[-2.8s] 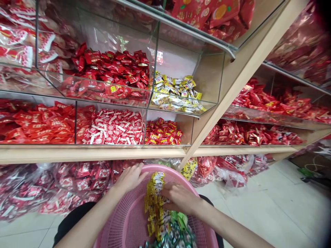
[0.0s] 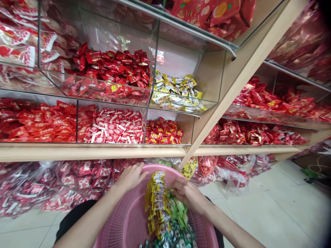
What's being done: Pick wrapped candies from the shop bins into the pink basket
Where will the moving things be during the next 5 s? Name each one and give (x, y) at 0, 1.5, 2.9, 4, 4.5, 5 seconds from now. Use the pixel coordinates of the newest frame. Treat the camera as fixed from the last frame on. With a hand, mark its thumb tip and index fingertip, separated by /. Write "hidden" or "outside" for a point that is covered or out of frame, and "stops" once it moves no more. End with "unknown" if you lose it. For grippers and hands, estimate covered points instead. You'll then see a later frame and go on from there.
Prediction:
pink plastic basket: (155, 217) (153, 220) (159, 231) stops
bunch of dark green candies: (171, 240) (171, 240) (171, 240) outside outside outside
left hand: (147, 171)/(145, 167) (122, 190)/(123, 176) (147, 169)/(150, 163) stops
right hand: (175, 192)/(169, 191) (185, 184)/(180, 178) (157, 215)/(147, 210) outside/(124, 246) outside outside

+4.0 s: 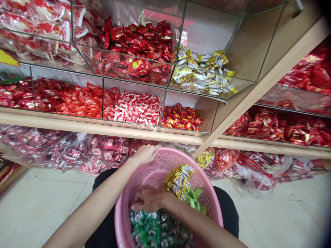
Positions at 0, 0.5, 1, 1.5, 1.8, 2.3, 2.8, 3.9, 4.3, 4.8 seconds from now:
bunch of dark green candies: (158, 229) (157, 231) (160, 230) (160, 231) (160, 232) (161, 233) (170, 228) (173, 230) (174, 225) (170, 226)
right hand: (132, 210)/(138, 207) (130, 214)/(134, 212) (130, 223)/(134, 213) (134, 231)/(136, 222) (137, 236)/(139, 227) (133, 233)/(137, 224) (137, 244)/(140, 231) outside/(146, 235) outside/(142, 230) (202, 171)/(200, 162)

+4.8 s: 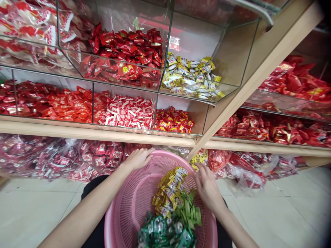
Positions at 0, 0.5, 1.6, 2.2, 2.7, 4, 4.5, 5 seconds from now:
pink plastic basket: (161, 208) (159, 210) (163, 187) (163, 186) (159, 192) (165, 182) (162, 188) (160, 188)
red candy with yellow print: hidden hidden hidden (184, 124) (164, 172) (168, 179) stops
red candy with yellow print: hidden hidden hidden hidden hidden (179, 127) (172, 154) (165, 178)
left hand: (152, 155)/(156, 149) (154, 155)/(157, 150) (161, 155)/(165, 151) (162, 155)/(165, 151) (161, 155)/(166, 151) (166, 156)/(170, 153) stops
right hand: (195, 173)/(193, 164) (199, 180)/(198, 182) (204, 157)/(199, 155) (186, 123)/(185, 127) (172, 167)/(171, 174) (178, 126)/(180, 132) (176, 151)/(177, 155) (169, 175)/(165, 178)

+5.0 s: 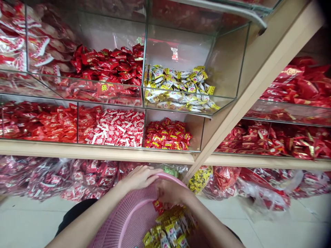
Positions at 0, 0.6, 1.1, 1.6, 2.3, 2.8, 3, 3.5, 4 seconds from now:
pink plastic basket: (151, 221) (159, 206) (155, 205) (157, 211) (150, 222) (151, 217) (155, 212) (156, 208) (157, 209)
red candy with yellow print: hidden hidden (172, 137) (173, 139) (160, 177) (157, 194) (156, 200) stops
right hand: (163, 201)/(159, 205) (175, 139)/(176, 134) (172, 141)/(170, 134) (171, 143)/(168, 136) (161, 183)/(159, 177) unknown

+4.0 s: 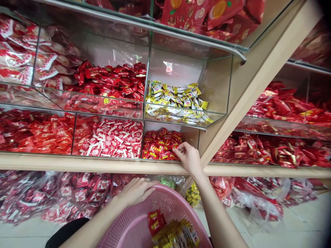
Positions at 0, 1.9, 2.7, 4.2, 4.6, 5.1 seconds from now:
pink plastic basket: (155, 227) (149, 238) (153, 231) (151, 240) (148, 234) (153, 232)
red candy with yellow print: (175, 147) (154, 216) stops
red candy with yellow print: hidden hidden (174, 147) (155, 214) (157, 214) (159, 213)
right hand: (174, 148)/(178, 151) (162, 209)/(156, 210) (174, 146)/(175, 147) (158, 215)/(146, 211) (156, 208)/(150, 209) (175, 159)/(178, 153)

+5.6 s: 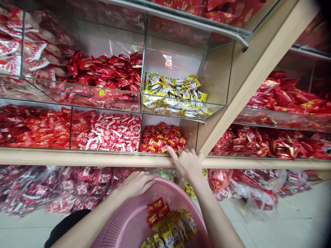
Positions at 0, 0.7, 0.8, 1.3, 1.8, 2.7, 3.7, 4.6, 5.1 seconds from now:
red candy with yellow print: hidden hidden hidden (176, 150) (157, 189) (159, 202) hidden hidden hidden
right hand: (169, 149)/(177, 155) (173, 155)/(176, 149) (173, 153)/(175, 150) (170, 151)/(173, 153) (159, 195)/(155, 189) (170, 150)/(170, 151) (164, 210)/(161, 204) (163, 169)/(161, 172) (178, 150)/(174, 149)

